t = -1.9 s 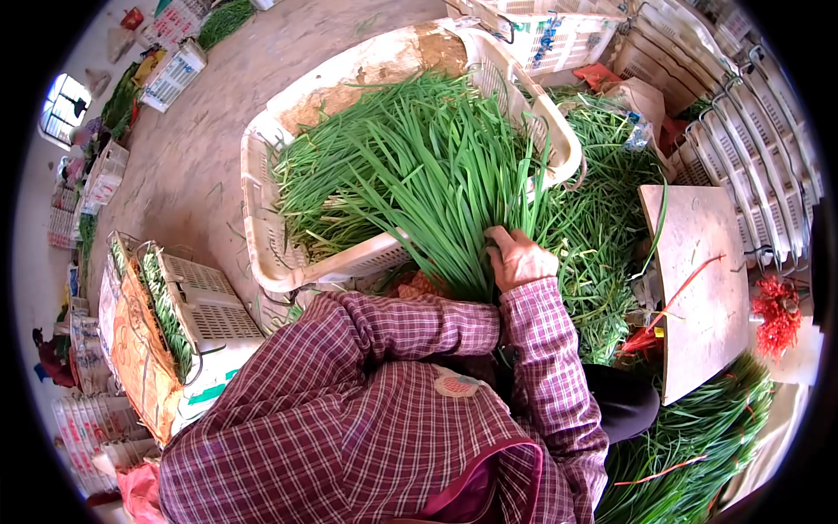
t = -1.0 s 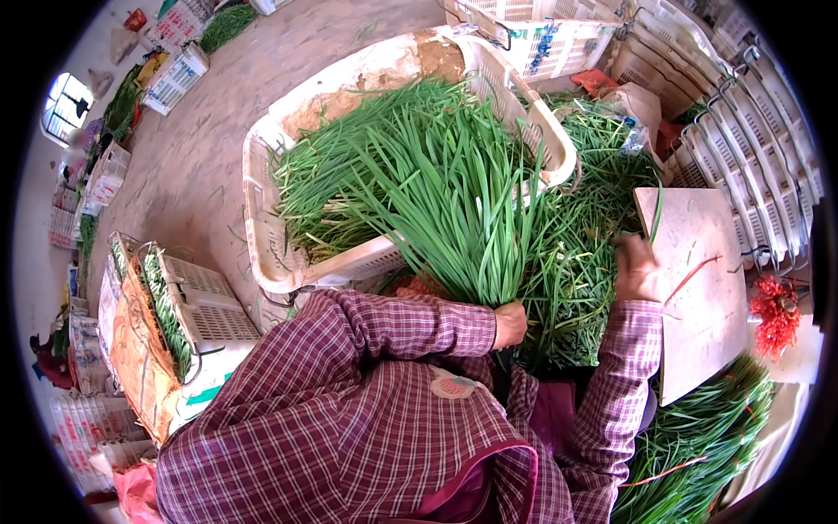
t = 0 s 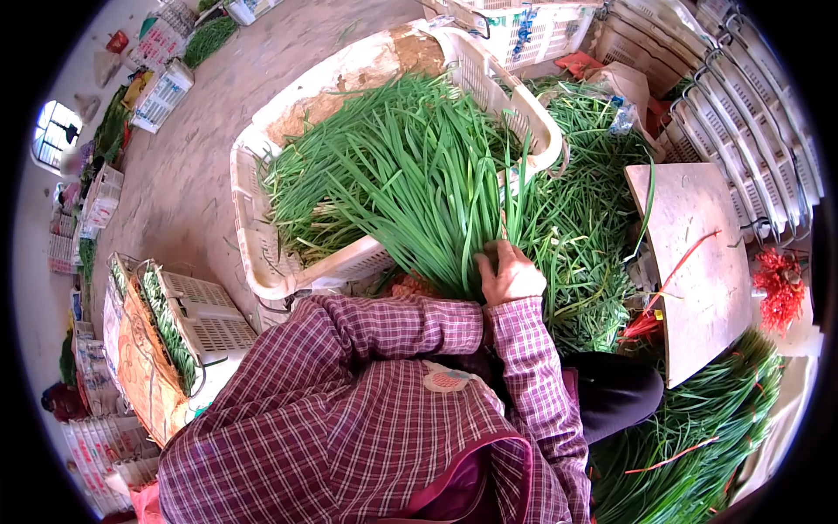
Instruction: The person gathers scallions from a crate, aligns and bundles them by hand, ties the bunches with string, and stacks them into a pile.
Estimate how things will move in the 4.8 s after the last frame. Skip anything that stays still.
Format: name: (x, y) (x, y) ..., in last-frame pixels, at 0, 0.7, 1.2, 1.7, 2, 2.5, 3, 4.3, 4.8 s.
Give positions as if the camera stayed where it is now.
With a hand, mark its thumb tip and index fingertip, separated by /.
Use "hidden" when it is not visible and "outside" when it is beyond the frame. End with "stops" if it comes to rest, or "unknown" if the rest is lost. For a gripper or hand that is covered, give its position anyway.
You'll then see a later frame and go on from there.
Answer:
bunch of green scallions: (445, 223) (445, 224) (443, 226) (444, 225) (444, 225) (455, 224) (461, 229) (455, 231) (449, 232)
long yellowed scallion leaf: hidden hidden (511, 222) (523, 213) (557, 202) (582, 233) hidden hidden hidden
left hand: (523, 346)/(527, 345) (526, 328)/(536, 322) (522, 320)/(535, 310) (522, 326)/(534, 316) (523, 332)/(533, 319) (517, 334)/(526, 327) (492, 326)/(494, 325) (500, 334)/(496, 331) (502, 333)/(501, 334)
right hand: (484, 257)/(495, 252) (486, 267)/(492, 256) (483, 267)/(495, 265) (484, 269)/(494, 262) (490, 266)/(499, 268) (521, 266)/(514, 264) (544, 244)/(550, 233) (476, 190)/(482, 172) (475, 200)/(483, 198)

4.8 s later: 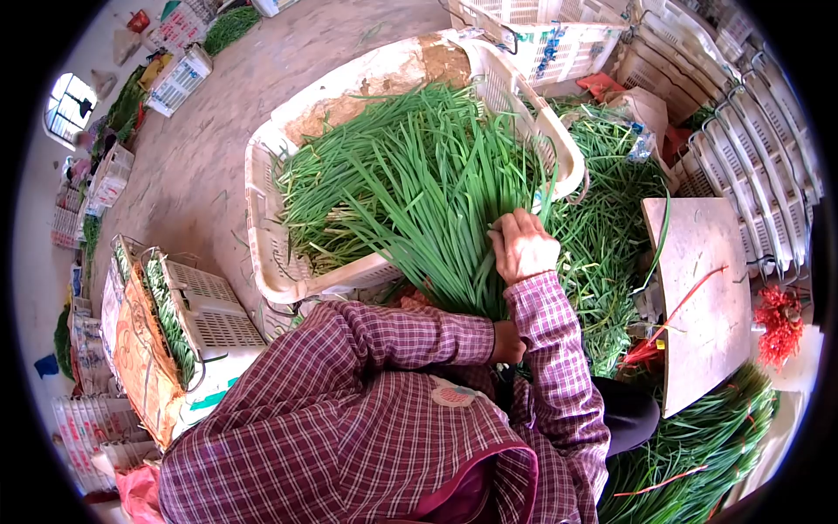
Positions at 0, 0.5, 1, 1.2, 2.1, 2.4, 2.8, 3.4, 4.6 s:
bunch of green scallions: (463, 249) (450, 247) (470, 253) (495, 250) (791, 374) (716, 323) (716, 309) (717, 306) (718, 319)
left hand: (508, 353)/(506, 354) (509, 361)/(507, 358) (508, 364)/(510, 362) (569, 356)/(568, 346) unknown
right hand: (498, 224)/(505, 223) (465, 228)/(477, 219) (545, 180)/(556, 190) (674, 220)/(676, 217) unknown

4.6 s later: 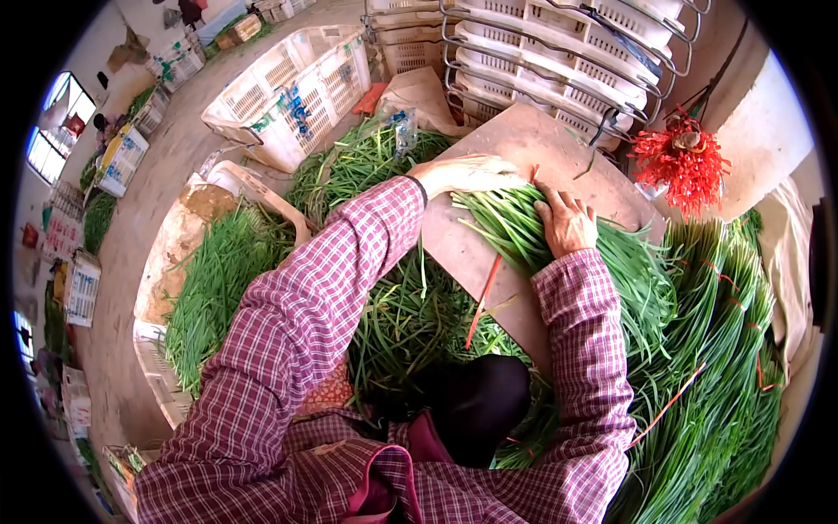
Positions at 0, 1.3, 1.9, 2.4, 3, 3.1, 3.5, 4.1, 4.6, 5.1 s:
bunch of green scallions: (557, 244) (550, 241) (545, 244) (541, 244) (539, 242) (533, 237) (545, 238) (499, 220) stops
white plastic crate of loose scallions: (228, 291) (228, 291) (228, 291) (228, 291) (228, 291) (228, 291) (228, 291) (246, 298) (249, 310) (245, 314)
left hand: (518, 193)/(513, 175) (467, 191)/(463, 157) (452, 200)/(449, 176) (421, 207)/(409, 175) (438, 144)/(447, 146) (460, 144)/(471, 143) (378, 224)/(388, 194) (164, 383)/(148, 382) stops
right hand: (538, 207)/(540, 183) (529, 222)/(539, 194) (532, 223)/(542, 200) (535, 221)/(545, 199) (529, 221)/(548, 187) (525, 217)/(546, 183) (528, 215)/(546, 189) (244, 287)/(238, 260) (202, 374)/(196, 352) (210, 382)/(204, 368)

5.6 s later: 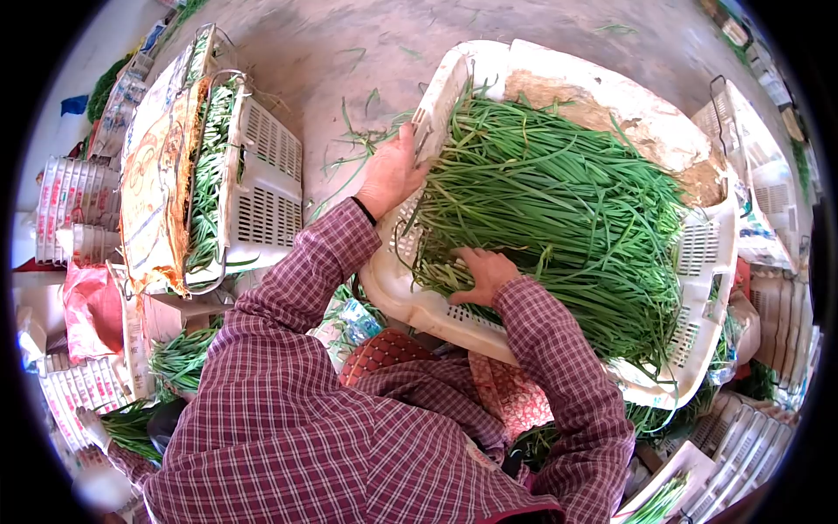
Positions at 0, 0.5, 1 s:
right hand: (451, 298)/(460, 253) (445, 301)/(445, 256) (447, 301)/(439, 266)

